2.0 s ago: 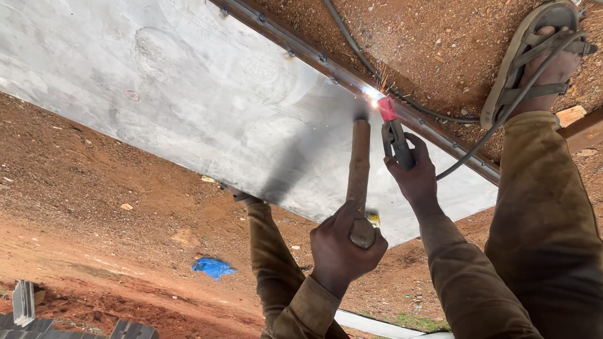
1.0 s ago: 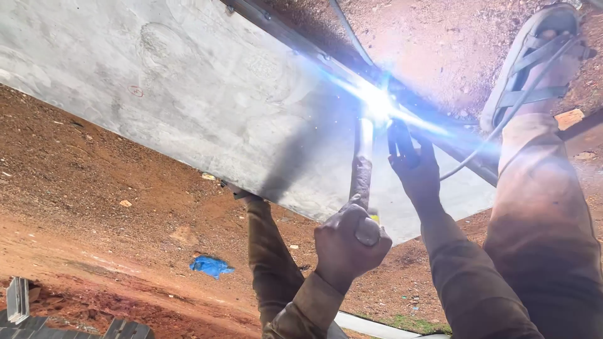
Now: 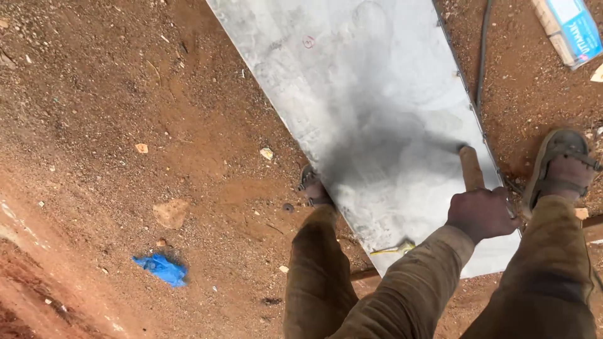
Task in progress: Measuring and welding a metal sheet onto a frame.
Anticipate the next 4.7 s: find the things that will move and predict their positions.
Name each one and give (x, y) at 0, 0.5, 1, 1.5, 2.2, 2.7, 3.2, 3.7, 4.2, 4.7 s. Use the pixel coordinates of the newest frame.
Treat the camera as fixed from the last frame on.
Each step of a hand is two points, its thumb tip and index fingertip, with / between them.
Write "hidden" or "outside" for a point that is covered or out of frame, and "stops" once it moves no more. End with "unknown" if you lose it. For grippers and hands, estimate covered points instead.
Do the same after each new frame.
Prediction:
wooden-handled hammer: (473, 175) (463, 172) (449, 209) (513, 217) (514, 212) (510, 212) (508, 212) (509, 218) (524, 248) (526, 242)
red and black electrode holder with cable: hidden hidden (527, 266) (505, 193) (499, 191) (499, 191) (499, 191) (518, 227) (503, 222) (501, 219)
left hand: (523, 222)/(500, 200) (486, 215)/(476, 202) (448, 251)/(446, 245) (517, 248)/(514, 238) (523, 242)/(516, 234) (523, 243)/(516, 232) (520, 244)/(513, 229) (514, 249)/(513, 237) (535, 285)/(532, 271) (538, 274)/(531, 262)
right hand: (565, 158)/(563, 164) (545, 298)/(559, 294) (522, 287)/(532, 269) (497, 208)/(508, 192) (487, 208)/(502, 194) (486, 207)/(502, 194) (485, 208)/(502, 194) (507, 240)/(518, 231) (492, 237)/(507, 227) (486, 232)/(504, 223)

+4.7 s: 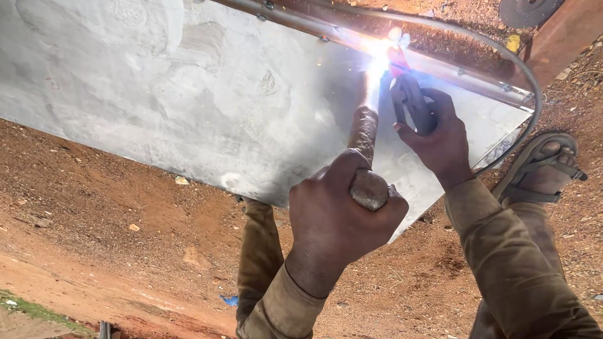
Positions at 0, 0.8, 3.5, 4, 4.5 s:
wooden-handled hammer: (364, 135) (363, 141) (298, 135) stops
red and black electrode holder with cable: (408, 92) (408, 90) hidden hidden (477, 208)
blue and white electrode box: hidden hidden outside outside (365, 3)
left hand: (389, 187)/(367, 171) (393, 196)/(369, 173) outside outside outside

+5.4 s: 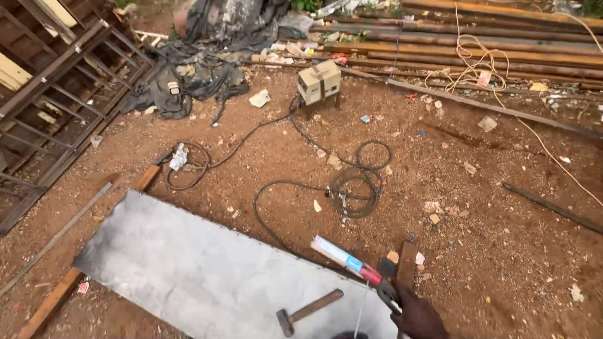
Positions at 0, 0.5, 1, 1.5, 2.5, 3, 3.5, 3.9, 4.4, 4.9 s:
wooden-handled hammer: (307, 310) (307, 310) (307, 310) (307, 310) (307, 310) (308, 322) (375, 290) (392, 293) (370, 288) (370, 292)
red and black electrode holder with cable: (384, 288) outside outside outside outside outside (451, 323) (449, 301) (433, 289) (433, 282)
long thin welding rod: (361, 311) (329, 297) (272, 331) (285, 337) (461, 277) (415, 296) (405, 285) (414, 273) (391, 270) (390, 274)
left hand: (354, 326)/(364, 323) (306, 335)/(314, 331) (261, 328)/(254, 324) (278, 335)/(272, 320) outside (287, 319)/(275, 323) (379, 297)/(372, 283) (411, 306)/(405, 298) (384, 292)/(375, 290) (389, 296)/(376, 288)
right hand: (394, 300)/(396, 265) outside/(405, 321) outside/(408, 333) outside outside outside outside/(461, 320) (457, 320)/(453, 295) (441, 310)/(434, 282) (446, 302)/(435, 276)

